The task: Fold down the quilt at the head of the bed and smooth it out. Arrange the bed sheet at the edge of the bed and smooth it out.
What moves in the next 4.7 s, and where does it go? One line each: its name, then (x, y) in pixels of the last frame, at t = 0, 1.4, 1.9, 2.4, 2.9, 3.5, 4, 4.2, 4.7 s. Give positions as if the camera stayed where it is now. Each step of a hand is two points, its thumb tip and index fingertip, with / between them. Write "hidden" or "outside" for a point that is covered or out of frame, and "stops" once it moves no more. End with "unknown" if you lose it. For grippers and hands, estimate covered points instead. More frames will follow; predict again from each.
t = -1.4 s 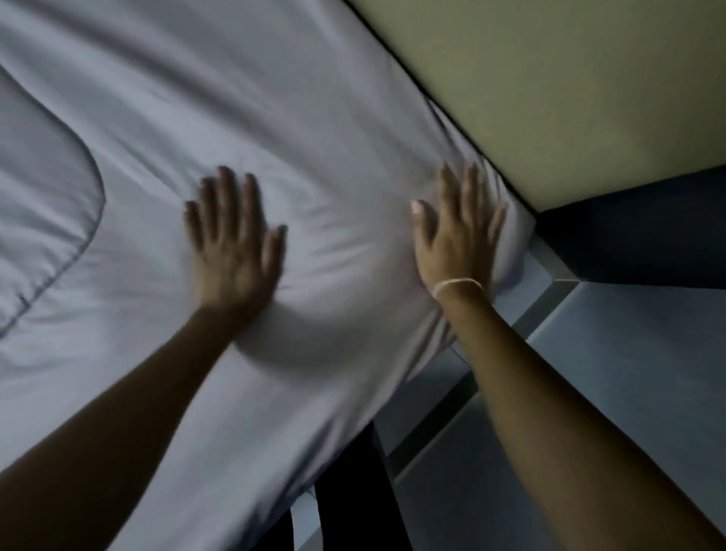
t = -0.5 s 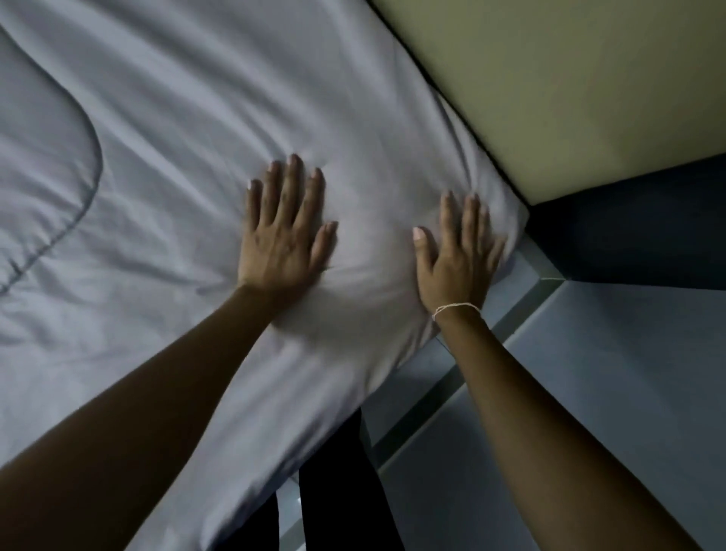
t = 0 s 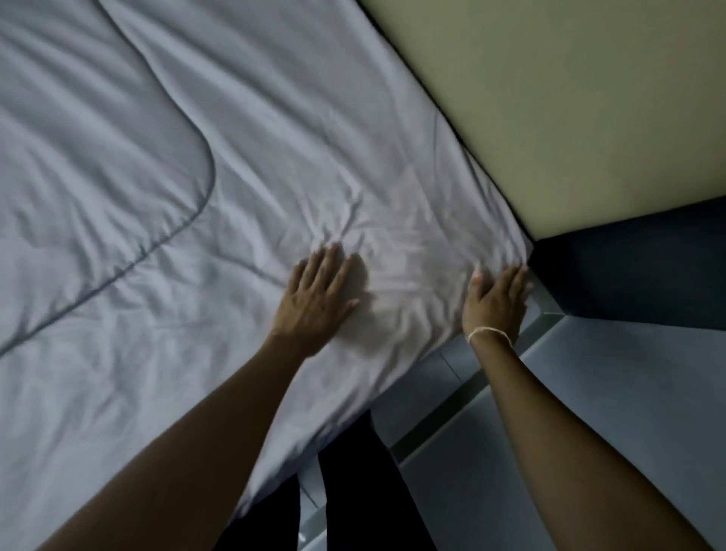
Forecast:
grey-mauve quilt: (216, 227) outside outside outside outside outside outside outside outside
left hand: (354, 298)/(342, 259) outside unknown
right hand: (479, 272)/(518, 266) outside outside outside outside outside outside outside outside

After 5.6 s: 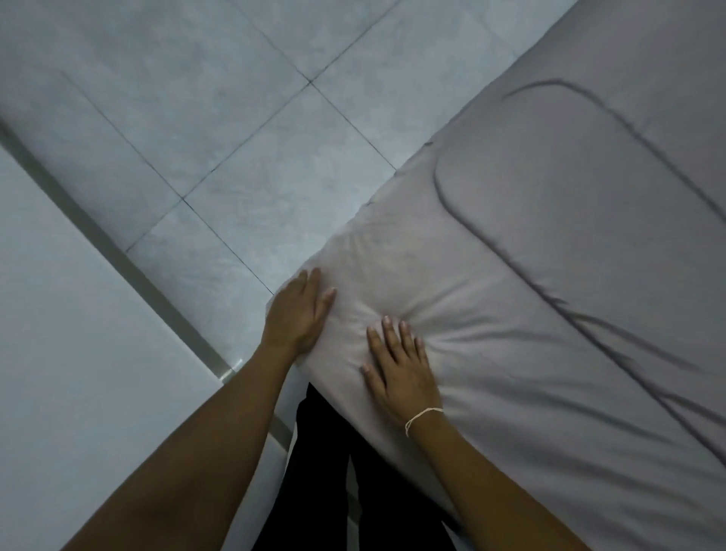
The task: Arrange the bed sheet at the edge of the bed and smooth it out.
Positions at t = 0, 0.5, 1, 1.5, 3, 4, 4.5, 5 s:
grey-mauve quilt: (567, 284) (715, 272) (715, 272) (715, 272) (715, 272) (715, 272) outside outside
left hand: (331, 288)/(314, 269) (391, 254)/(366, 199) (268, 18)/outside outside outside outside outside outside
right hand: (365, 369)/(372, 334) (442, 317)/(483, 284) (393, 175)/(459, 156) (349, 44)/(403, 40) outside outside outside outside

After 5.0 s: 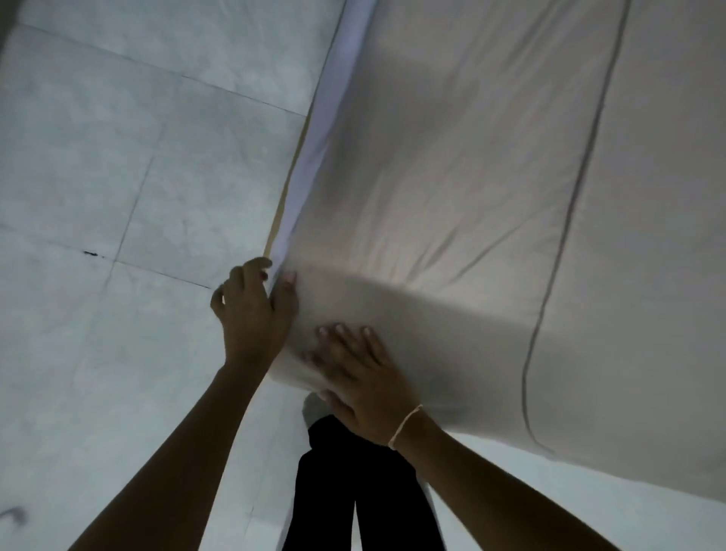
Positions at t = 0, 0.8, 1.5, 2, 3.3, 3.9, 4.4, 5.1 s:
grey-mauve quilt: (522, 227) (489, 266) (497, 266) (551, 244) (673, 105) stops
left hand: (288, 272)/(269, 267) (288, 226)/(268, 190) (346, 298)/(326, 258) (357, 334)/(329, 291) unknown
right hand: (326, 384)/(316, 348) (310, 431)/(293, 401) (425, 327)/(448, 290) (420, 345)/(446, 314) outside outside outside outside

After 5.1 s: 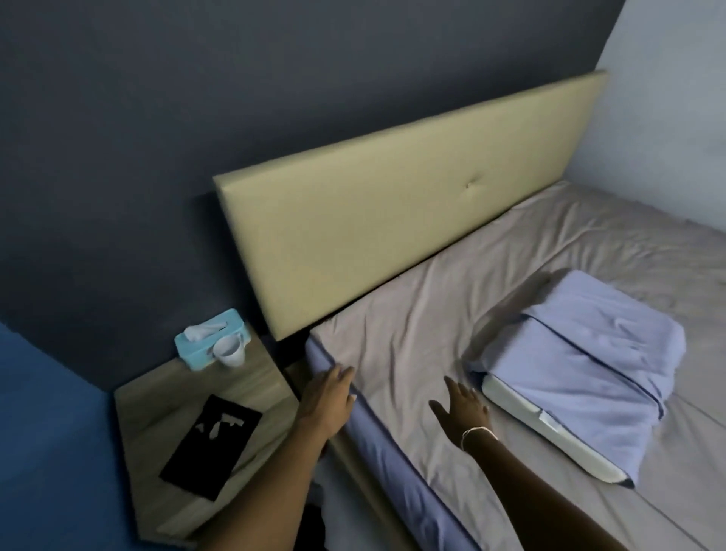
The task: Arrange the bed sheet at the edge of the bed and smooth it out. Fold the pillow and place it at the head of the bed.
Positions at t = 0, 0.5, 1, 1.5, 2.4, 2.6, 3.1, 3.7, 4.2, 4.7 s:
grey-mauve quilt: (533, 364) (533, 364) (463, 371) (440, 378) (438, 397) (434, 392) (432, 403) (521, 464) stops
left hand: (354, 390)/(351, 364) (336, 349)/(343, 342) (330, 353)/(338, 353) (316, 349)/(330, 350) (345, 341)/(346, 328) (349, 336)/(350, 324) (346, 343)/(343, 329) (393, 340)/(394, 331) (531, 375)/(519, 348) (528, 383)/(514, 350)
right hand: (431, 400)/(447, 376) (384, 364)/(406, 355) (352, 391)/(363, 367) (354, 388)/(353, 375) (342, 391)/(351, 373) (359, 380)/(364, 368) (369, 386)/(385, 373) (433, 365)/(439, 359) (570, 415)/(601, 411) (563, 419)/(597, 421)

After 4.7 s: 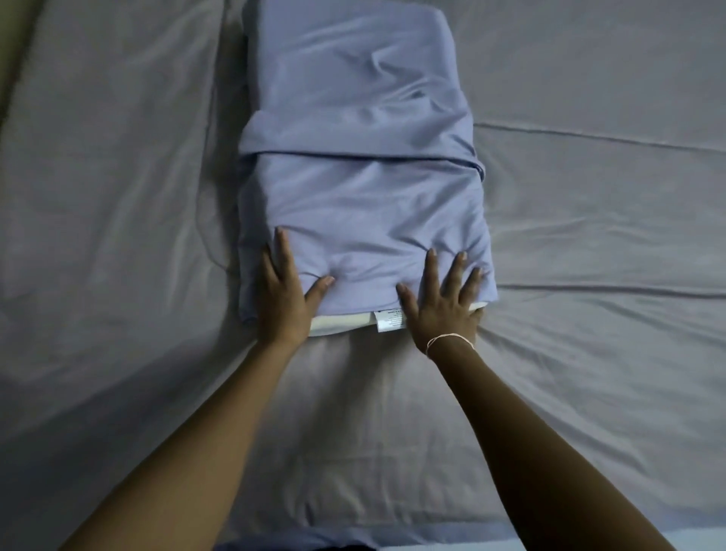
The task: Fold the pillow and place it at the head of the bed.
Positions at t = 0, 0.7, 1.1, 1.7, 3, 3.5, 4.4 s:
pillow in lavender pillowcase: (363, 165) (375, 168) (374, 165) (361, 196) (358, 209) (361, 209) (362, 262)
left hand: (332, 275)/(278, 235) (334, 310)/(262, 254) (265, 286)/(244, 261) (186, 409)/(204, 355) (314, 277)/(305, 241) (246, 261)/(238, 286) (308, 280)/(290, 243)
right hand: (402, 288)/(436, 254) (442, 294)/(453, 252) (464, 287)/(487, 236) (507, 372)/(481, 327) (406, 270)/(413, 233) (470, 256)/(476, 272) (398, 277)/(409, 239)

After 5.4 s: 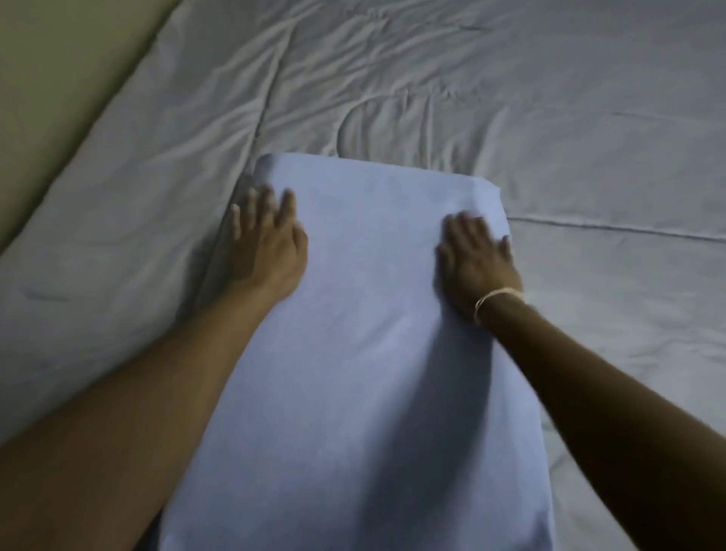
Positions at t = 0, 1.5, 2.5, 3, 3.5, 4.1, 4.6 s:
pillow in lavender pillowcase: (369, 358) (358, 419) (362, 408) (369, 416) (288, 440) outside outside
left hand: (292, 223)/(282, 191) outside/(322, 529) (268, 413)/(225, 344) (256, 380)/(223, 390) (178, 360)/(144, 368) outside outside
right hand: (442, 245)/(449, 217) outside/(513, 501) (446, 441)/(495, 400) (447, 446)/(492, 395) (401, 434)/(466, 380) (14, 379)/(86, 327) outside/(31, 417)

